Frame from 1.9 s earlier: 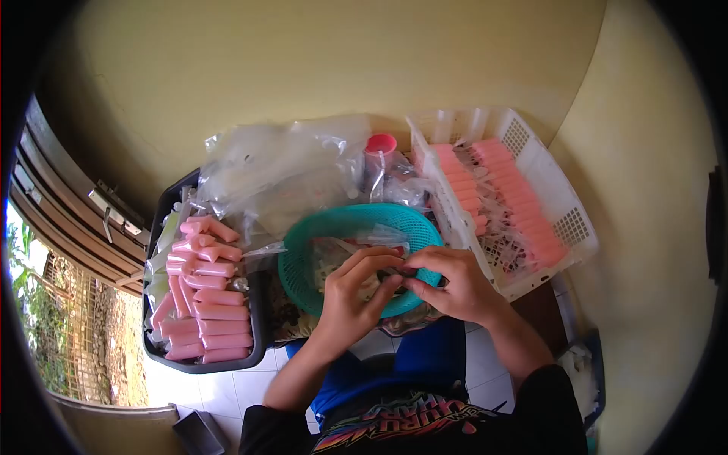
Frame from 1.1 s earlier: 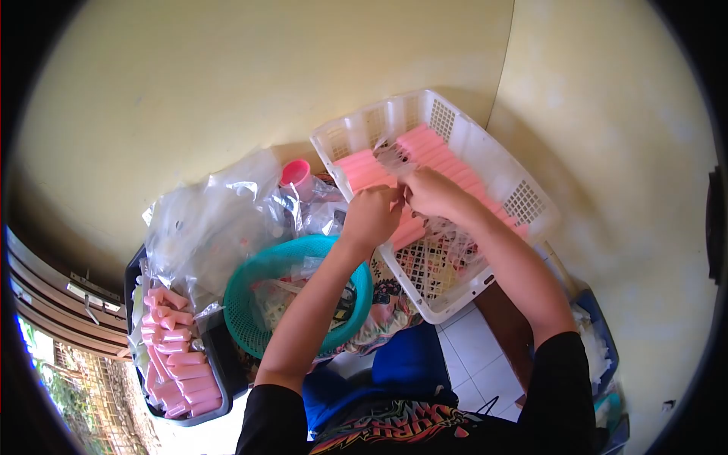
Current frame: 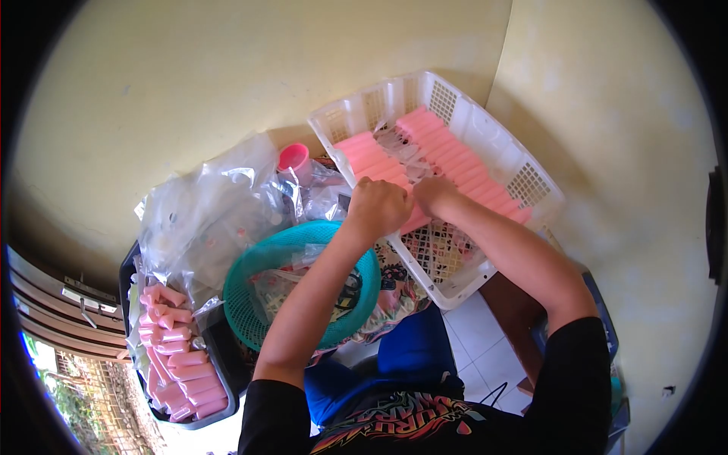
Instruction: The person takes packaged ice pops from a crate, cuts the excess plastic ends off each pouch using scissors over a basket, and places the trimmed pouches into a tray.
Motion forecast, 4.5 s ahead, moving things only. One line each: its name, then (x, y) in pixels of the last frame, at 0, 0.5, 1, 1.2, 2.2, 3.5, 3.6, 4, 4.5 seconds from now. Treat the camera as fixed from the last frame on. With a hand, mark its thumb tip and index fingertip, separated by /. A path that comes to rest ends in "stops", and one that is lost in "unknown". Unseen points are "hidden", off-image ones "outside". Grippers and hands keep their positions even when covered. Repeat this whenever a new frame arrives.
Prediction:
pink ice pop pouch: hidden (422, 174) (362, 171) (335, 222) (295, 307) (302, 313) (302, 315) (309, 318) (312, 323)
left hand: (407, 197)/(393, 207) (418, 196)/(407, 177) (378, 192)/(363, 189) (349, 237)/(334, 229) (295, 304)/(303, 298) (309, 313)/(306, 320) (309, 317)/(307, 325) (312, 321)/(309, 326) (312, 325)/(310, 330)
right hand: (428, 203)/(425, 199) (427, 179)/(422, 166) (427, 160)/(441, 134) (378, 242)/(378, 220) (294, 302)/(297, 293) (292, 288)/(300, 289) (294, 288)/(299, 291) (291, 283)/(294, 280) (291, 280)/(296, 279)

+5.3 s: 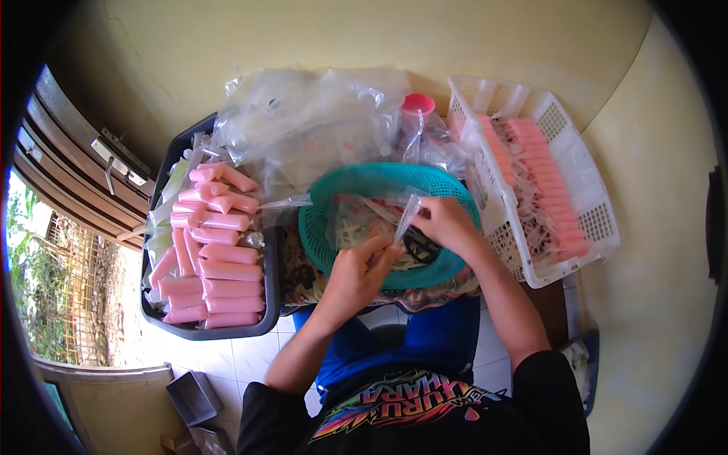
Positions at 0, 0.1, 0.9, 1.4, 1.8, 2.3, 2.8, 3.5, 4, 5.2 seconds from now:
pink ice pop pouch: (381, 257) (378, 254) (364, 258) (362, 234) (359, 207) (371, 211) (366, 221) (370, 223) (368, 222) (383, 224)
black-handled scissors: (414, 240) (414, 240) (413, 229) (436, 233) (446, 250) (440, 256) (438, 252) (437, 251) (439, 251) hidden
left hand: (392, 249)/(391, 258) (392, 244)/(394, 254) (367, 237)/(377, 212) (370, 217)/(363, 202) (368, 203)/(363, 189) (375, 214)/(376, 198) (386, 222)/(389, 207) (390, 223)/(394, 211) (386, 221)/(389, 209) (389, 231)/(374, 206)
right hand: (410, 220)/(419, 215) (410, 239)/(418, 228) (427, 241)/(417, 221) (435, 253)/(437, 225) (446, 284)/(444, 254) (436, 289)/(433, 261) (430, 279)/(428, 257) (432, 276)/(427, 257) (433, 277)/(432, 258) (397, 231)/(395, 205)

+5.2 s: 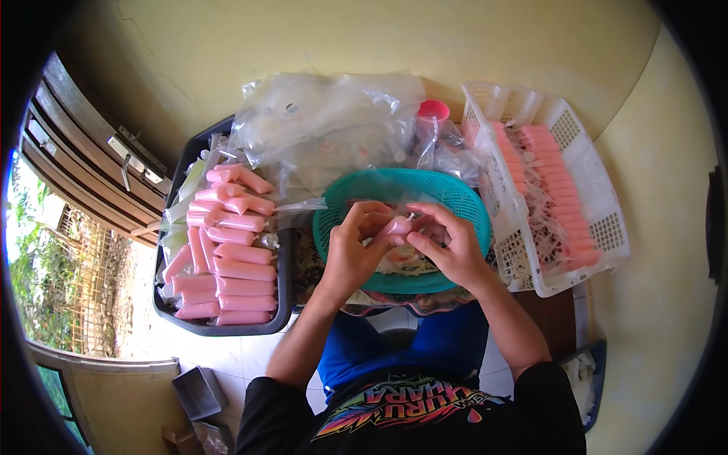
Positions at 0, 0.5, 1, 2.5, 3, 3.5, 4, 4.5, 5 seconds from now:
pink ice pop pouch: (395, 230) (364, 242) (264, 252) (187, 238) stops
left hand: (401, 236)/(387, 211) (364, 265)/(352, 234) (236, 267)/(221, 246) (173, 246)/(167, 240) (178, 250)/(171, 245) (266, 277)/(255, 258) (433, 260)/(435, 234) (513, 208)/(512, 193) (546, 184)/(545, 179)
right hand: (408, 237)/(408, 211) (377, 228)/(375, 222) (285, 259)/(281, 245) (198, 241)/(191, 236) (202, 245)/(193, 238) (294, 274)/(286, 262) (434, 263)/(432, 245) (524, 229)/(529, 216) (535, 199)/(535, 194)

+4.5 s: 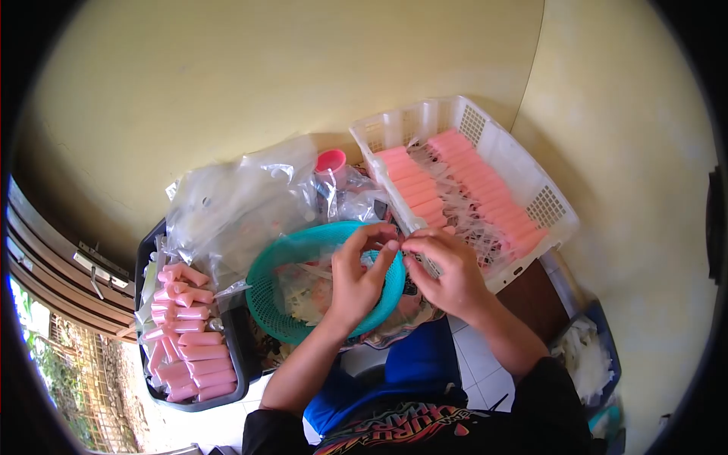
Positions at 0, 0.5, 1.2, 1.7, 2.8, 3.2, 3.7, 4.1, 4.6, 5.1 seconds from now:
pink ice pop pouch: hidden hidden hidden hidden (372, 267) (312, 288) (317, 293) (326, 292) (324, 293) (330, 297)
left hand: (393, 243)/(390, 228) (443, 197)/(443, 191) (439, 216)/(433, 215) (440, 210)/(434, 210) (376, 268)/(367, 236) (315, 286)/(318, 276) (315, 291)/(321, 281) (331, 290)/(334, 286) (334, 296)/(334, 294) (336, 305)/(334, 301)
right hand: (409, 260)/(409, 247) (446, 212)/(447, 206) (452, 242)/(451, 239) (459, 244)/(456, 243) (382, 261)/(378, 238) (333, 282)/(327, 273) (326, 291)/(322, 276) (332, 278)/(329, 275) stops

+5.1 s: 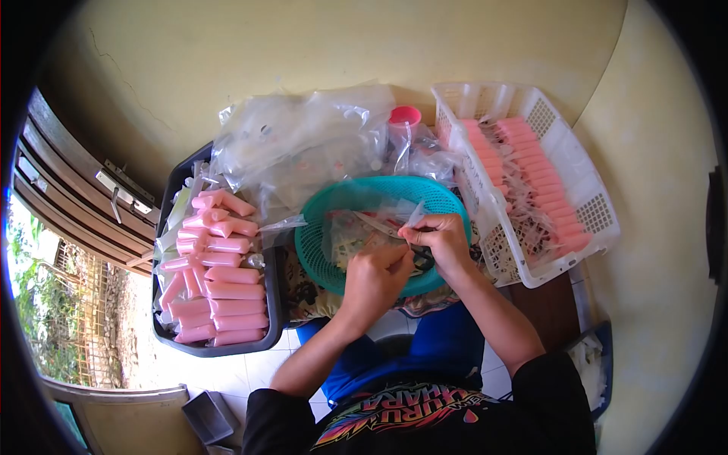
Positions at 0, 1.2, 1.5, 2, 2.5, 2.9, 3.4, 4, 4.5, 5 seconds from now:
pink ice pop pouch: (400, 248) (409, 271) (409, 272) (362, 255) (355, 263) (352, 259) (344, 229) (353, 221) (363, 229) (369, 232)
black-handled scissors: (416, 255) (416, 255) (416, 255) (416, 255) (409, 246) (410, 238) (425, 254) (427, 263) (423, 262) (422, 257)
left hand: (408, 257)/(406, 253) (416, 272)/(413, 267) (415, 275)/(412, 270) (371, 243)/(378, 248) (353, 229)/(369, 236) (351, 225)/(369, 229) (352, 219)/(347, 208) (362, 215)/(357, 205) (375, 224)/(372, 215) (380, 227)/(378, 220)
right hand: (403, 233)/(401, 230) (407, 224)/(403, 218) (407, 221)/(403, 216) (406, 220)/(408, 218) (419, 243)/(409, 231) (418, 249)/(408, 229) (429, 274)/(423, 248) (433, 294)/(422, 264) (433, 287)/(416, 264) (426, 286)/(414, 256)

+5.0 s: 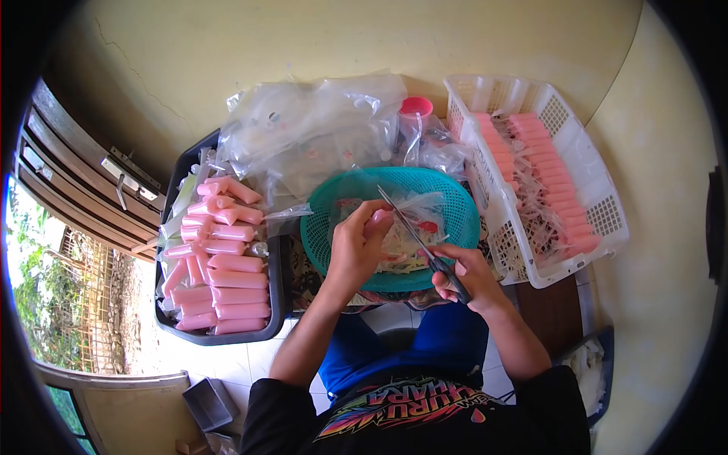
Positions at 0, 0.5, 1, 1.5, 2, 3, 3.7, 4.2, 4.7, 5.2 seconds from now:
pink ice pop pouch: (377, 223) (379, 224) (379, 224) (369, 224) (364, 230) (345, 242) (238, 184) (224, 173) (221, 168) (224, 162)
black-handled scissors: (429, 251) (428, 251) (430, 252) (427, 232) (416, 237) (396, 254) hidden hidden hidden hidden
left hand: (388, 218)/(385, 211) (390, 220)/(389, 212) (390, 220)/(383, 211) (381, 217)/(369, 210) (378, 225)/(370, 218) (338, 268)/(319, 231) (232, 222)/(225, 198) (233, 194)/(236, 178) (233, 199)/(231, 167) (235, 197)/(233, 170)
right hand: (432, 281)/(421, 250) (429, 278)/(422, 251) (428, 279)/(423, 252) (430, 254)/(432, 226) (421, 244)/(416, 227) (369, 232)/(369, 220) (248, 185)/(249, 178) (247, 185)/(242, 183) (241, 200)/(242, 188) (246, 197)/(242, 185)

